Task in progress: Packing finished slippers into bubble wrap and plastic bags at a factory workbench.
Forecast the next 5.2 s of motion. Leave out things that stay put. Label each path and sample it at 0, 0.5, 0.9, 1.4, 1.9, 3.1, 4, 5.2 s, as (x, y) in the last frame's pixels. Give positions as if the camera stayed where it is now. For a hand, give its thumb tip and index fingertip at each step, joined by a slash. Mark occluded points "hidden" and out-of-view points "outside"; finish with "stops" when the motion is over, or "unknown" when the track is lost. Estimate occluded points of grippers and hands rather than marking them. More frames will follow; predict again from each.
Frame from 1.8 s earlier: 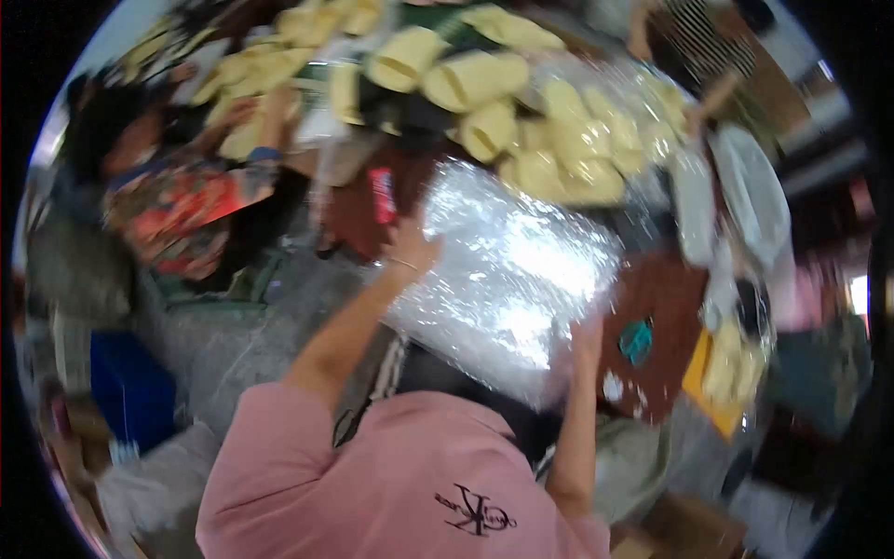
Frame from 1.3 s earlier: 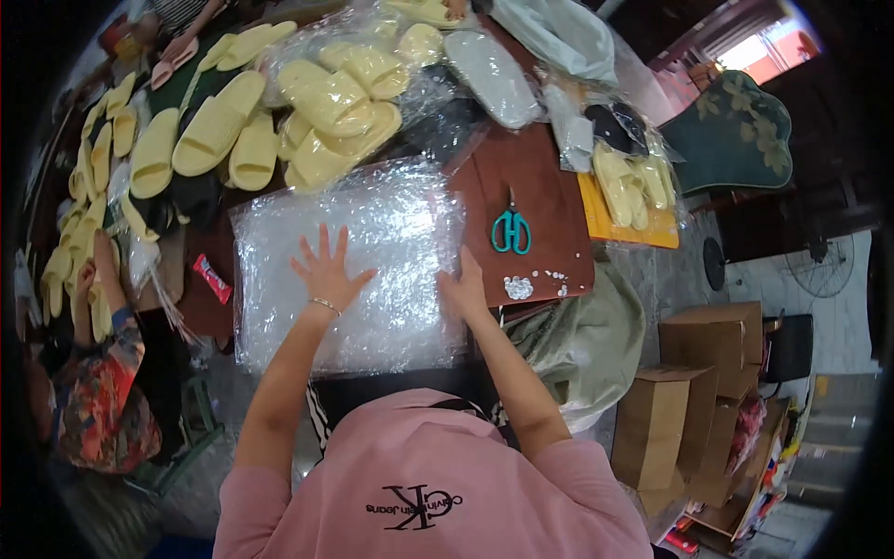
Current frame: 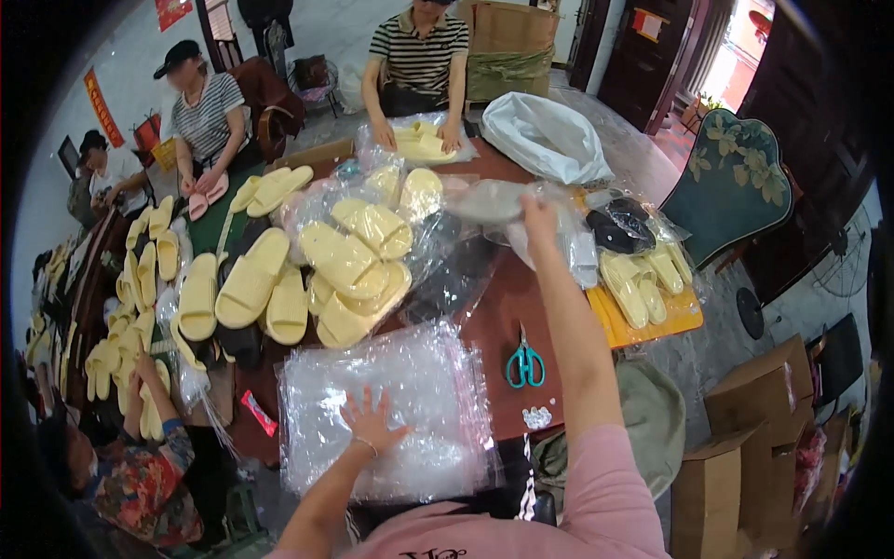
pair of light gray slippers: (499, 204) (444, 232) (367, 436) (371, 415) (371, 415) (389, 422) (480, 389) (398, 410)
clear plastic bag: (510, 212) (455, 239) (379, 435) (377, 413) (376, 416) (396, 418) (370, 417) (374, 422)
left hand: (408, 431)/(380, 392) (408, 404)/(369, 367) (337, 417)/(309, 380) (327, 417)/(328, 423) (320, 421)/(324, 425) (320, 410)/(323, 420) (291, 403)/(298, 407) (332, 445)/(311, 423)
right hand: (515, 199)/(517, 202) (587, 216)/(555, 203) (527, 373)/(474, 376) (456, 379)/(450, 382) (420, 404)/(410, 384) (422, 419)/(414, 409) (521, 385)/(510, 366) (412, 409)/(415, 399)

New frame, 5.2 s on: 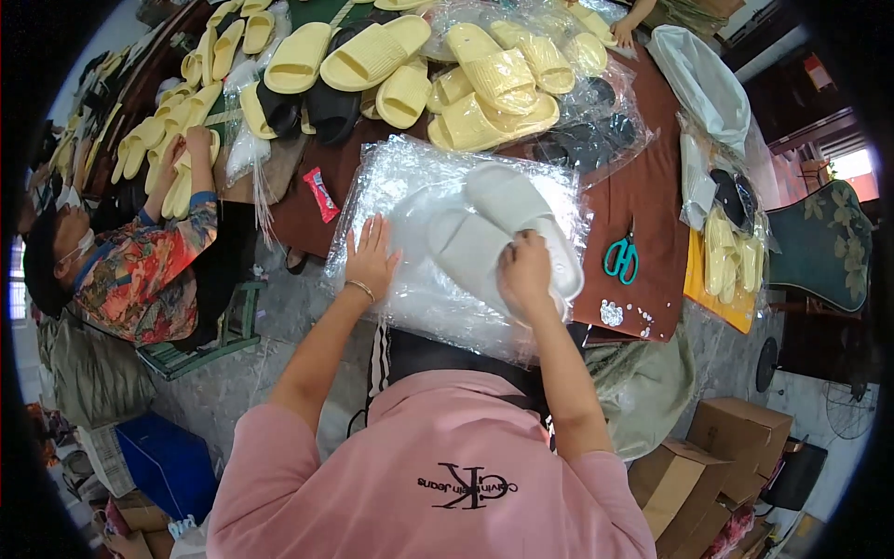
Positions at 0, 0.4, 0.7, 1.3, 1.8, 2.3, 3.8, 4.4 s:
pair of light gray slippers: (506, 240) (533, 242) (519, 234) (535, 249) (530, 241) (530, 241) (497, 236) hidden
left hand: (397, 253)/(385, 220) (413, 209)/(417, 177) (397, 174)/(392, 148) (388, 242)/(380, 210) (424, 254)/(406, 212) (426, 274)/(416, 228) (522, 229)/(517, 179) unknown
right hand: (509, 249)/(515, 240) (523, 240)/(534, 235) (500, 231)/(519, 221) (515, 237)/(527, 231) (526, 245)/(540, 231) (530, 239)/(544, 227) (559, 267)/(557, 258) (558, 261)/(556, 254)

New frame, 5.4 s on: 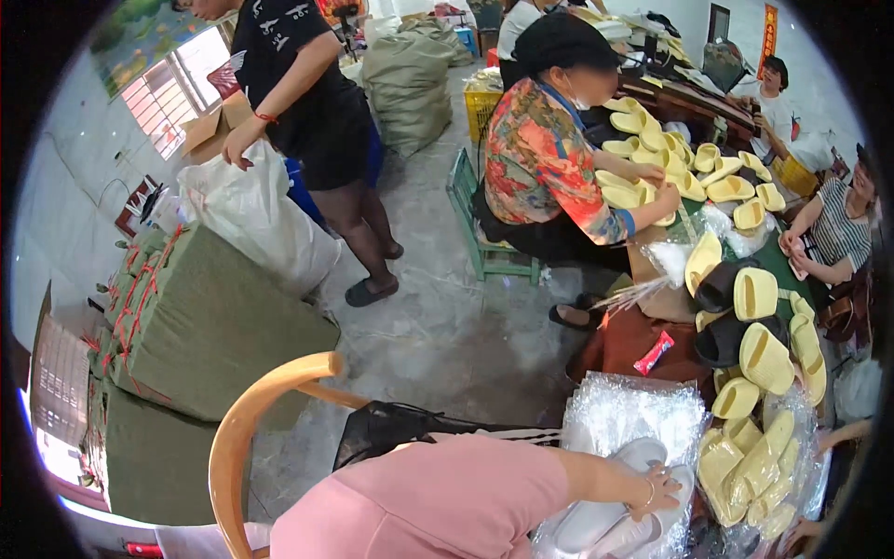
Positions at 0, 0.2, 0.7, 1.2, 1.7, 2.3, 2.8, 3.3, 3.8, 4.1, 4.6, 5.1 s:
pair of light gray slippers: (629, 503) (622, 514) (624, 507) (615, 514) (628, 502) (624, 506) (650, 491) (807, 341) (782, 328) (785, 348) stops
left hand: (633, 527)/(677, 507) (630, 532)/(673, 514) (632, 509)/(677, 495) (627, 528)/(669, 513) (638, 520)/(680, 498) (658, 498)/(665, 481) (680, 483)/(688, 467) (798, 292)/(794, 296) (779, 320)/(774, 303) (629, 464)/(657, 445) unknown
right hand: outside outside outside outside outside (629, 556)/(631, 555) outside/(626, 552) (617, 547)/(624, 549) (617, 548)/(625, 547) (611, 558)/(626, 558) (642, 550)/(654, 553) (732, 532)/(746, 541)

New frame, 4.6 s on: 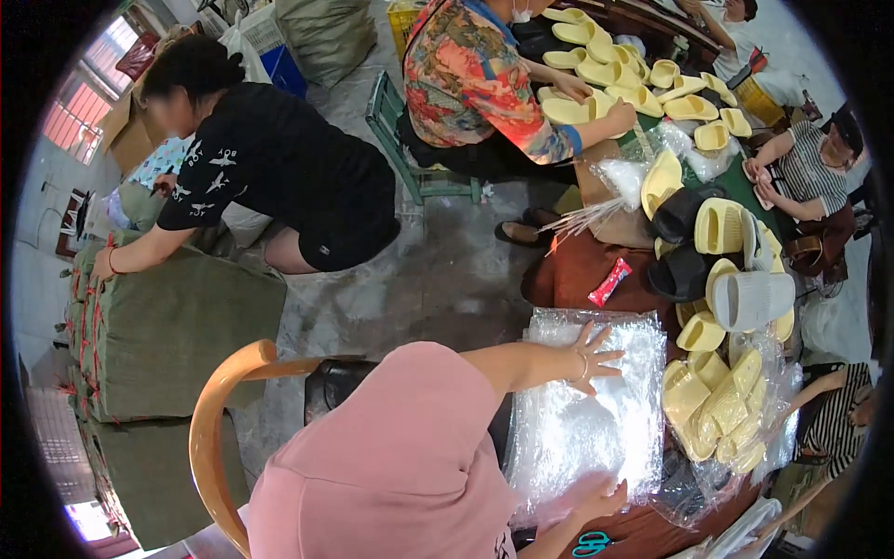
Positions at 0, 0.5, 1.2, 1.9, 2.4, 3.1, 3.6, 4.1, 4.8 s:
pair of yellow slippers: (738, 405) (738, 405) (738, 405) (738, 405) (738, 405) (705, 403) (671, 464) (648, 518) (605, 453)
clear plastic bag: (740, 405) (740, 405) (740, 405) (740, 405) (740, 405) (713, 403) (670, 468) (642, 529) (599, 461)
right hand: (614, 480)/(627, 482) (701, 466)/(716, 476) (683, 395)/(696, 384) (674, 423)/(689, 415) (691, 445)/(704, 438) (712, 439)/(710, 429) (632, 496)/(641, 483) (606, 544)/(621, 533) (563, 522)/(561, 527)

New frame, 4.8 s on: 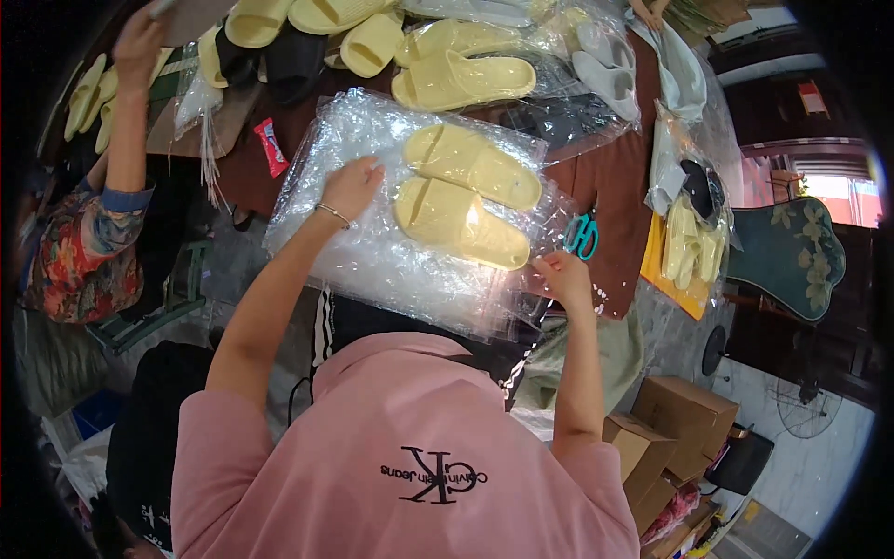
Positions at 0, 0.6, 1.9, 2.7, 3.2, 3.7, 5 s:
pair of yellow slippers: (467, 193) (460, 198) (498, 188) (463, 198) (462, 202) (436, 225) (389, 187)
clear plastic bag: (475, 203) (471, 205) (399, 217) (403, 208) (400, 208) (410, 213) (410, 213)
left hand: (379, 173)/(373, 160) (379, 178)/(382, 195) (344, 187)/(333, 186) (326, 189)/(319, 203) (315, 187)/(313, 195) (372, 150)/(356, 168) (359, 223)/(353, 193)
right hand: (541, 261)/(548, 263) (563, 245)/(546, 231) (549, 204)/(563, 181) (454, 293)/(453, 276) (470, 284)/(471, 276) (482, 233)/(499, 207) (474, 187)/(479, 179)

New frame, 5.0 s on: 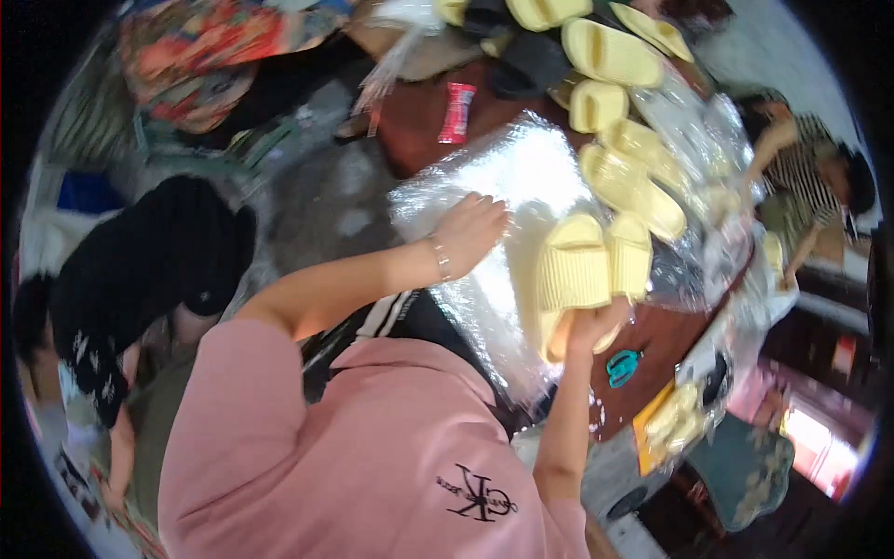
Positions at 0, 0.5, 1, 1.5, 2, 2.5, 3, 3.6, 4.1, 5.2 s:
pair of yellow slippers: (592, 277) (564, 247) (556, 283) (552, 288) (551, 288) (551, 287) (551, 287) (554, 292) (554, 282) (484, 127)
left hand: (491, 243)/(505, 216) (465, 268)/(494, 244) (486, 232)/(505, 206) (573, 286)/(597, 263) (566, 281)/(593, 260) (565, 281)/(593, 261) (563, 279)/(593, 259) (562, 276)/(592, 254) (552, 262)/(559, 222) (451, 109)/(453, 100)
right hand: (595, 289)/(602, 285) (572, 264)/(577, 255) (552, 304)/(563, 290) (583, 317)/(586, 317) (585, 316)/(588, 310) (582, 318)/(586, 310) (582, 312)/(587, 310) (581, 401)/(579, 402) (558, 355)/(584, 348) (524, 345)/(573, 338)

